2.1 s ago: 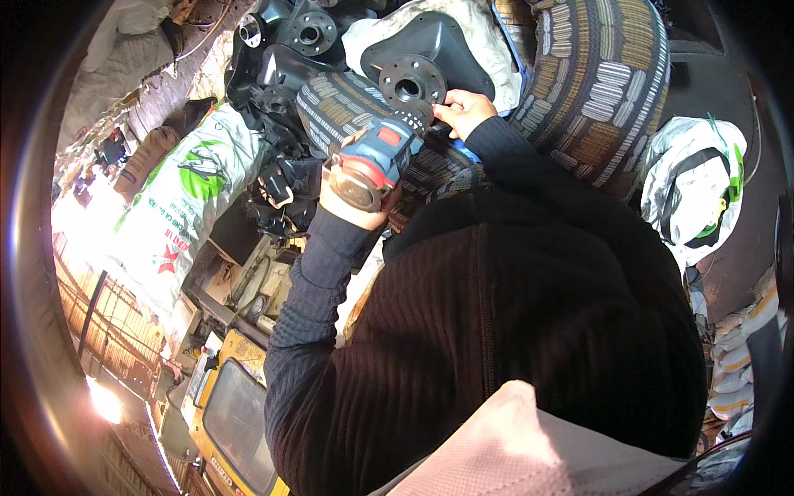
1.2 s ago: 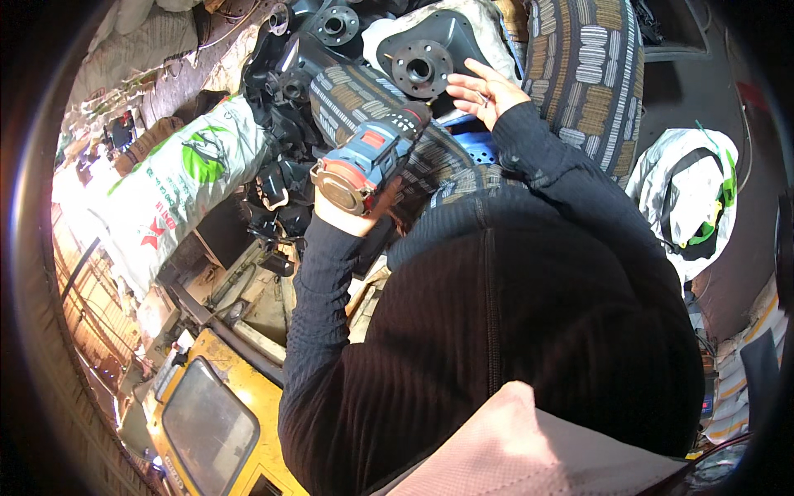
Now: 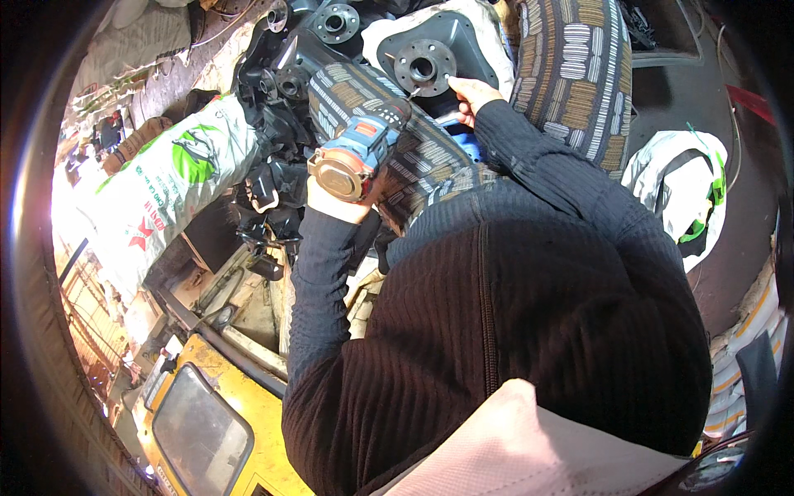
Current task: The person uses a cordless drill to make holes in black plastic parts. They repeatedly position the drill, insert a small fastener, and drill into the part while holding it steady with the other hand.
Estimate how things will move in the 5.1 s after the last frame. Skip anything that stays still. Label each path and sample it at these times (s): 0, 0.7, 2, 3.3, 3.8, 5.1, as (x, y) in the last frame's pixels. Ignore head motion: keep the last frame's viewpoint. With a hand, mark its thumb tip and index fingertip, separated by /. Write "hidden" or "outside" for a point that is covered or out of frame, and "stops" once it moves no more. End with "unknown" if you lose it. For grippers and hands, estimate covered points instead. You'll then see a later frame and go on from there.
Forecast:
blue and red cordless drill: (359, 149) (363, 161) (419, 190) (419, 190) (419, 190) (434, 188)
black plastic horn: (434, 52) (436, 67) (299, 18) hidden outside outside
black plastic horn: hidden hidden hidden (274, 95) (431, 48) (433, 57)
left hand: (375, 174)/(365, 144) (374, 159)/(379, 132) (349, 218)/(335, 215) (311, 123)/(276, 105) (464, 102)/(467, 76) (416, 217)/(411, 172)
right hand: (446, 80)/(449, 88) (440, 90)/(448, 113) (269, 19)/(290, 14) outside (642, 39)/(645, 33) (444, 46)/(463, 56)

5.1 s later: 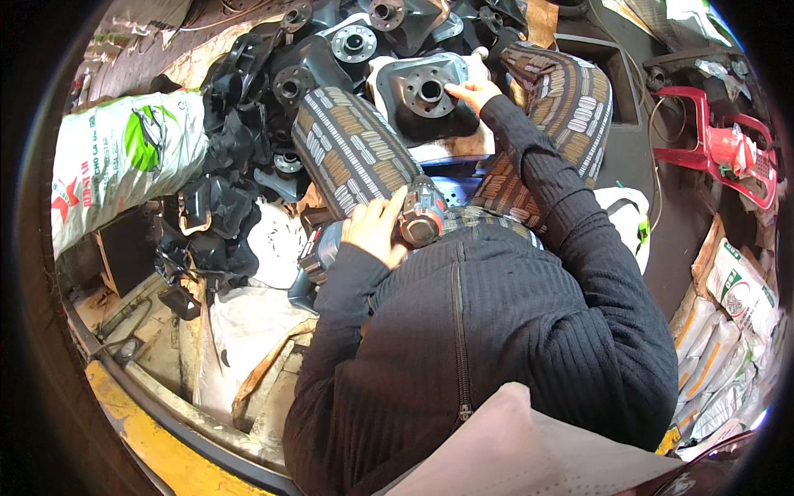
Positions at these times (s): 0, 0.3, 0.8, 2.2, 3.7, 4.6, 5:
blue and red cordless drill: (399, 221) (396, 213) (340, 193) (327, 174) (317, 84) (317, 117) (318, 113)
black plastic horn: (427, 97) (424, 90) (428, 84) (428, 84) (429, 85) (425, 86) (431, 78)
round black flange with holes: (428, 92) (430, 88) (432, 85) (432, 85) (407, 91) (408, 105) (401, 91)
left hand: (394, 239)/(402, 189) (397, 221)/(401, 172) (372, 221)/(343, 152) (368, 187)/(359, 164) (359, 107)/(347, 94) (349, 121)/(343, 95) (351, 135)/(361, 103)
right hand: (444, 88)/(452, 102) (448, 81)/(457, 94) (476, 129)/(468, 84) (470, 89)/(461, 77) (422, 85)/(421, 88) (426, 102)/(433, 104) (425, 87)/(438, 78)

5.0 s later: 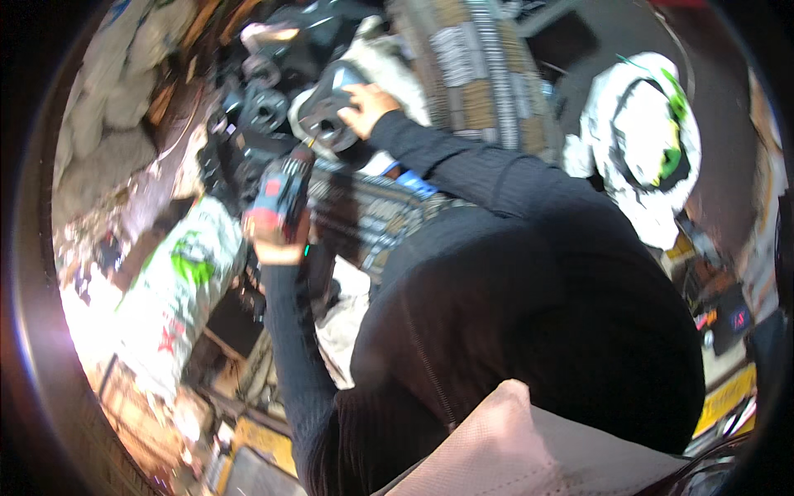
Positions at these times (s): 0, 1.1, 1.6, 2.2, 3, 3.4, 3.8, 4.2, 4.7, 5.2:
blue and red cordless drill: (283, 192) (369, 242) (369, 241) (367, 237) (370, 228) (315, 277) (319, 265) (318, 251) (324, 246) (319, 197)
handful of small silver screws: hidden hidden hidden (536, 94) (548, 84) (499, 87) (397, 168) (390, 165) (387, 164) (379, 150)
left hand: (303, 213)/(292, 184) (372, 245)/(362, 236) (373, 249)/(361, 240) (373, 250)/(358, 241) (382, 248)/(360, 230) (340, 286)/(333, 271) (337, 279)/(329, 267) (348, 271)/(327, 251) (345, 255)/(336, 232) (335, 219)/(309, 187)
right hand: (339, 114)/(348, 91) (513, 89)/(519, 68) (517, 86)/(522, 75) (540, 72)/(535, 76) (544, 66)/(540, 63) (490, 70)/(472, 60) (371, 158)/(366, 161) (370, 147)/(367, 155) (363, 146)/(361, 153) (366, 126)/(358, 136)

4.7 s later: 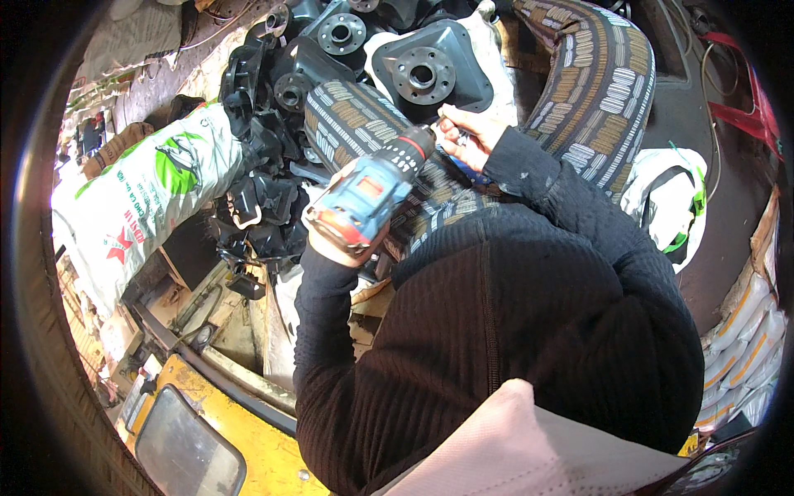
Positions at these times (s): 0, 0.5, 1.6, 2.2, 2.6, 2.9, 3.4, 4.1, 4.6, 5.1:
blue and red cordless drill: (368, 192) (385, 138) (396, 124) (384, 172) (377, 185) (372, 189) (356, 189) (353, 188) (350, 154) (365, 145)
handful of small silver screws: (462, 138) (450, 121) hidden (464, 112) (454, 116) (450, 117) (453, 123) (453, 130) (477, 111) (478, 103)
left hand: (386, 210)/(390, 182) (392, 168)/(381, 123) (395, 150)/(396, 110) (406, 198)/(398, 169) (397, 205)/(394, 181) (393, 208)/(387, 186) (378, 213)/(370, 184) (368, 202)/(373, 180) (363, 175)/(359, 150) (366, 157)/(373, 132)
right hand: (447, 109)/(439, 115) (448, 93)/(435, 98) (446, 85)/(442, 89) (467, 82)/(440, 80) (452, 89)/(432, 89) (447, 90)/(426, 91) (441, 102)/(429, 97) (435, 110)/(424, 112) (475, 89)/(460, 84) (473, 80)/(462, 73)

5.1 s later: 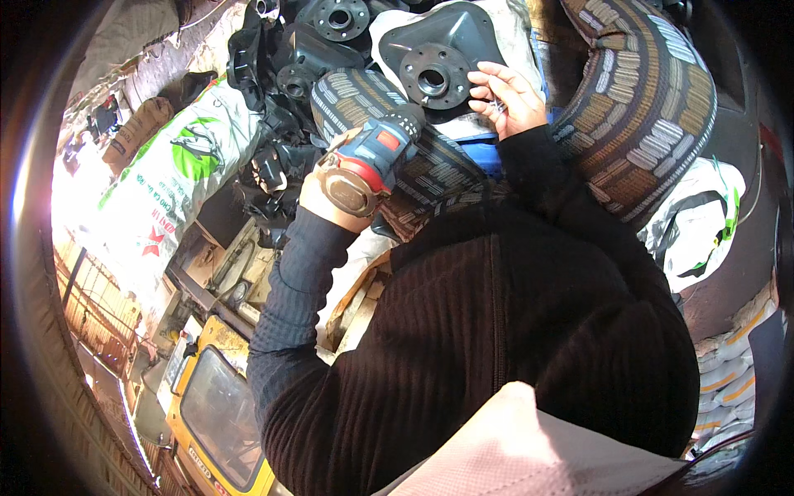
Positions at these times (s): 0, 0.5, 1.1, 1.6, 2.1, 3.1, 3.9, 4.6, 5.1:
blue and red cordless drill: (370, 160) (369, 158) (380, 174) (378, 175) (378, 167) (352, 122) (381, 114) (425, 210) (425, 210)
black plastic horn: (443, 58) (443, 58) (443, 58) (443, 58) (443, 58) (447, 56) (445, 47) (276, 64) (306, 48)
black plastic horn: hidden hidden hidden hidden hidden hidden hidden (358, 239) (384, 208)
handful of small silver screws: (496, 103) (485, 106) (479, 117) (473, 124) (468, 122) hidden hidden hidden hidden
left hand: (372, 171)/(378, 146) (378, 182)/(378, 142) (411, 217)/(405, 191) (406, 216)/(401, 197) (399, 202)/(401, 178) (360, 139)/(364, 107) (399, 147)/(383, 95) (373, 209)/(357, 203) (397, 202)/(384, 206)
right hand: (491, 77)/(479, 66) (480, 79)/(466, 72) (477, 93)/(454, 72) (470, 93)/(454, 91) (463, 92)/(446, 85) (456, 88)/(454, 84) (456, 81)/(457, 75) (234, 69)/(254, 52) (308, 43)/(283, 45)

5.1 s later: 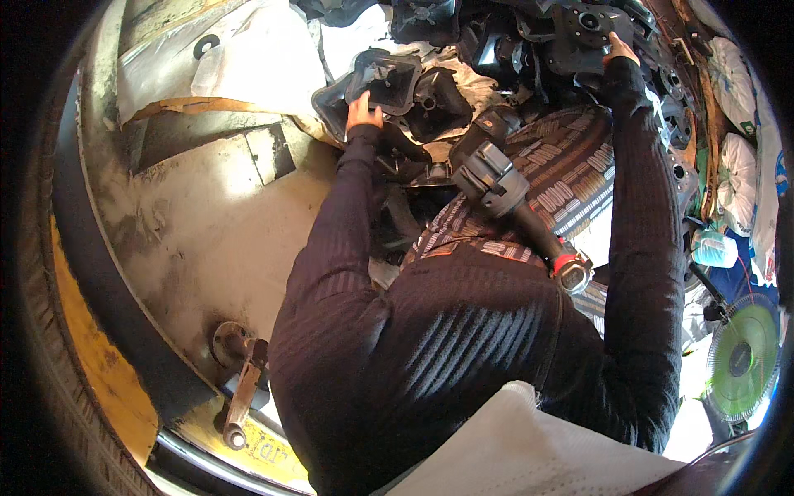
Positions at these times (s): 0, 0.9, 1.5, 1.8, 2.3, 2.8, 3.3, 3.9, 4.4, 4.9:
blue and red cordless drill: (519, 213) (519, 213) (519, 213) (519, 213) (519, 213) (519, 213) (524, 227) (513, 213) (532, 216) (586, 211)
black plastic horn: (367, 92) (380, 78) (375, 84) (369, 30) (634, 233) (626, 233) (631, 232) (618, 212) (629, 225) (629, 225)
round black flange with holes: hidden hidden hidden hidden hidden hidden (668, 329) (622, 215) (628, 221) (628, 221)
left hand: (381, 107)/(368, 91) (379, 32)/(362, 22) (413, 84)/(407, 83) (349, 17)/(349, 18) (626, 222)/(631, 219) (605, 219)/(616, 219) (566, 227)/(576, 228) (525, 227)/(566, 220) (542, 245)/(583, 227) (593, 260)/(616, 259)
right hand: (603, 55)/(607, 31) (652, 323)/(657, 312) (651, 322)/(658, 311) (653, 332)/(660, 320) (585, 326)/(589, 325) (617, 276)/(609, 283) (652, 331)/(647, 323) (624, 216)/(612, 217) (643, 227)/(639, 218) (632, 263)/(633, 252)

